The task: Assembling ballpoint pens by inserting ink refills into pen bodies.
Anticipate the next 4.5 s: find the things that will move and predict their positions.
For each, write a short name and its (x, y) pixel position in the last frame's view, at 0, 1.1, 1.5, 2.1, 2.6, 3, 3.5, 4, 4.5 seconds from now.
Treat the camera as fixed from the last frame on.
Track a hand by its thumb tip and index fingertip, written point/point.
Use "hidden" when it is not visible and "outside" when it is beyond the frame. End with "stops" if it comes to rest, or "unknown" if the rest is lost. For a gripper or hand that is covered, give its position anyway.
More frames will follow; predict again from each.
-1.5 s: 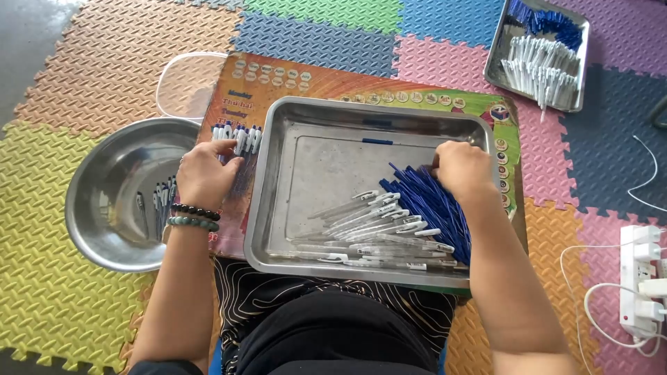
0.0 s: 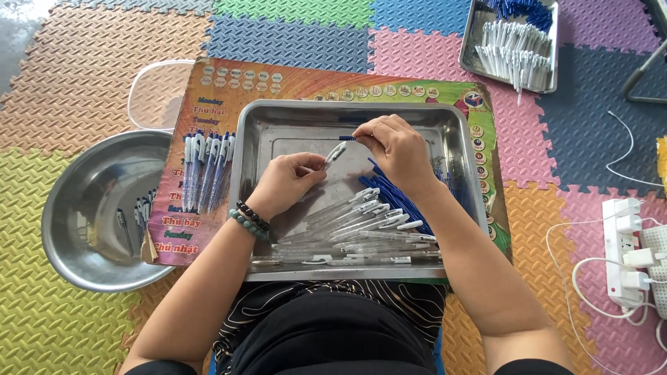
blue ink refill: hidden hidden (368, 140) (369, 129) (326, 164) hidden hidden hidden hidden
blue pen plunger: hidden hidden hidden hidden hidden (374, 145) (365, 132) (362, 134) (362, 139)
right hand: (357, 135)/(357, 135) (371, 142)/(369, 140) (364, 139)/(364, 136) (394, 101)/(400, 93) (370, 161)/(372, 162) (376, 127)/(375, 126) (373, 126)/(376, 117) (373, 124)/(374, 122) (368, 128)/(371, 134)

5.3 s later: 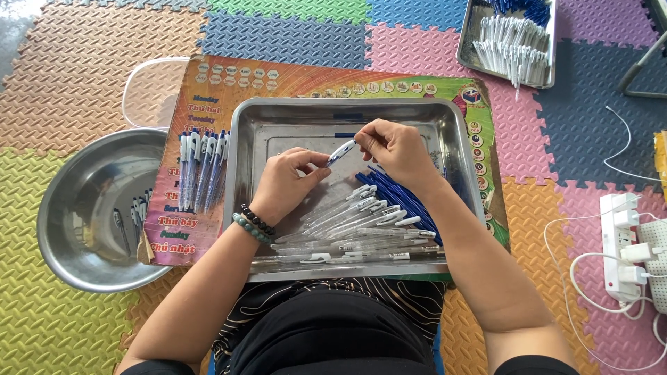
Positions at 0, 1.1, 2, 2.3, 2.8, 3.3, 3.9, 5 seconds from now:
clear pen barrel with white clip: (323, 167) (326, 168) (192, 169) hidden hidden hidden hidden hidden
clear pen barrel with white clip: hidden hidden hidden hidden (324, 211) (331, 176) (329, 175) (334, 171)
left hand: (327, 171)/(330, 158) (329, 173)/(333, 160) (199, 164)/(191, 152) (282, 168)/(287, 162) (332, 207)/(329, 204) (331, 185)/(335, 163) (328, 179)/(335, 157) (329, 175)/(341, 158)
right hand: (357, 133)/(357, 143) (360, 138)/(357, 145) (404, 140)/(399, 141) (425, 150)/(421, 153) (411, 157)/(412, 156) (403, 148)/(401, 146) (362, 142)/(361, 140) (428, 89)/(426, 90)

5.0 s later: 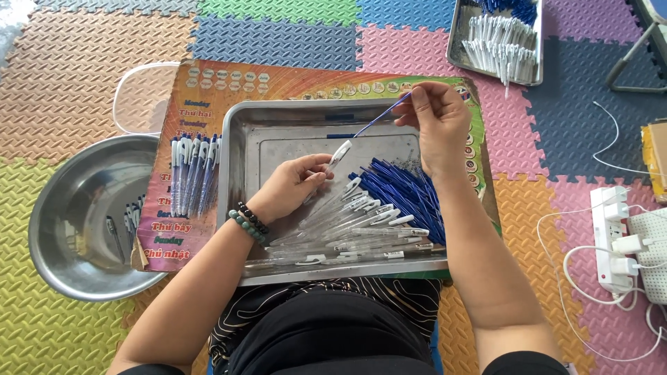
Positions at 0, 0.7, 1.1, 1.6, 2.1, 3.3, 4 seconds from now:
blue ink refill: (381, 115) (333, 156) (322, 161) hidden hidden hidden hidden
blue pen plunger: (341, 135) (341, 135) (341, 134) (358, 134) (372, 127) (361, 138) (362, 140)
right hand: (417, 88)/(414, 90) (352, 124)/(356, 117) (342, 139)/(333, 139) (358, 141)/(358, 113) (373, 124)/(384, 109) (364, 133)/(360, 134) (361, 136)/(361, 145)

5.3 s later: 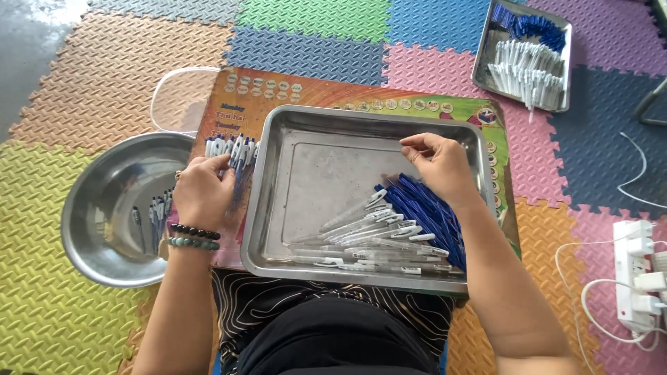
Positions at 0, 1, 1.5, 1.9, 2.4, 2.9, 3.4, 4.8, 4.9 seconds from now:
clear pen barrel with white clip: hidden (350, 210) (362, 221) (368, 227) (367, 230) (361, 220) (365, 234) (358, 213) (358, 213)
blue ink refill: hidden hidden hidden hidden hidden (440, 225) (451, 198) (358, 215) (358, 216)
small metal spring: hidden hidden (431, 200) (398, 203) hidden hidden hidden hidden hidden
left hand: (229, 171)/(228, 158) (343, 214)/(349, 205) (361, 224)/(370, 208) (363, 232)/(371, 216) (362, 235)/(371, 220) (356, 232)/(360, 215) (368, 246)/(372, 224) (356, 235)/(354, 201) (357, 235)/(356, 202)
right hand: (402, 151)/(402, 144) (422, 175)/(424, 171) (436, 198)/(443, 192) (405, 203)/(412, 199) (408, 216)/(402, 210) (441, 220)/(442, 217) (475, 188)/(501, 170) (398, 210)/(398, 203) (398, 213)/(399, 208)

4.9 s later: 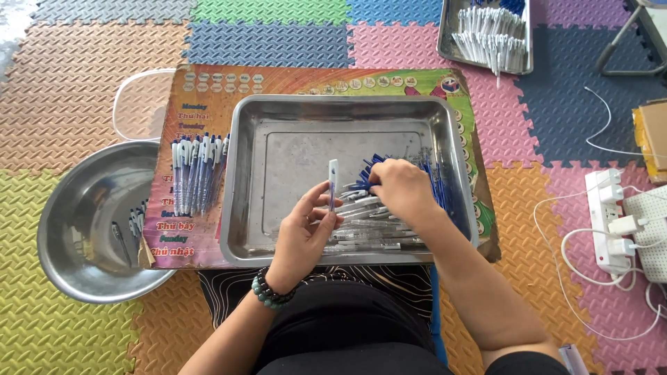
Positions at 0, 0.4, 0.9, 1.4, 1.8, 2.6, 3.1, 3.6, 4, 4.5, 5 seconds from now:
clear pen barrel with white clip: (331, 195) (337, 202) (345, 207) (341, 206) (340, 204) (338, 205) (337, 205) (339, 200) (200, 147) (220, 169) hidden
blue pen plunger: (361, 186) (364, 166) (376, 172) (363, 156) (359, 161) (355, 168) (354, 169) (355, 165) (201, 110) hidden hidden
left hand: (333, 216)/(327, 184) (331, 217)/(337, 191) (336, 219)/(349, 194) (333, 218)/(343, 192) (334, 218)/(343, 192) (331, 219)/(341, 193) (330, 218)/(340, 192) (332, 218)/(340, 192) (201, 171)/(195, 149) (219, 179)/(213, 170) (320, 210)/(324, 204)
right hand: (374, 190)/(375, 185) (372, 169)/(369, 166) (379, 157)/(381, 160) (365, 153)/(364, 138) (360, 154)/(361, 144) (356, 161)/(358, 165) (353, 168)/(350, 170) (356, 163)/(353, 164) (389, 164)/(386, 155) (418, 159)/(419, 159) (407, 169)/(407, 164)

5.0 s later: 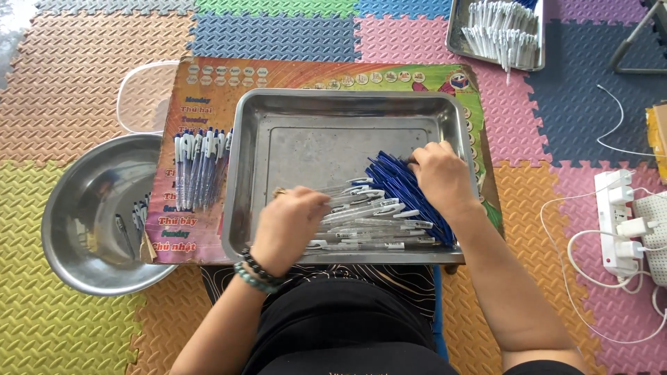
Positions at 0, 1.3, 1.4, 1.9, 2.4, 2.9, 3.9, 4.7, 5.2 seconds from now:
clear pen barrel with white clip: hidden (345, 195) (344, 196) (346, 197) (344, 198) (323, 189) (338, 190) (348, 198) (350, 202)
blue ink refill: hidden hidden hidden hidden hidden hidden (396, 172) (430, 138) (380, 161)
small metal spring: hidden (412, 151) (412, 153) (416, 155) (408, 155) (345, 193) hidden hidden hidden
left hand: (325, 208)/(329, 202) (345, 215)/(344, 196) (343, 215)/(342, 196) (346, 217)/(342, 197) (347, 217)/(339, 204) (342, 207)/(333, 199) (341, 213)/(339, 187) (340, 215)/(349, 192) (341, 216)/(353, 193)
right hand: (414, 167)/(414, 162) (414, 153)/(418, 148) (410, 154)/(415, 148) (412, 152)/(419, 148) (412, 151)/(414, 148) (350, 189)/(347, 186) (391, 166)/(389, 166) (446, 122)/(469, 95) (389, 146)/(397, 131)

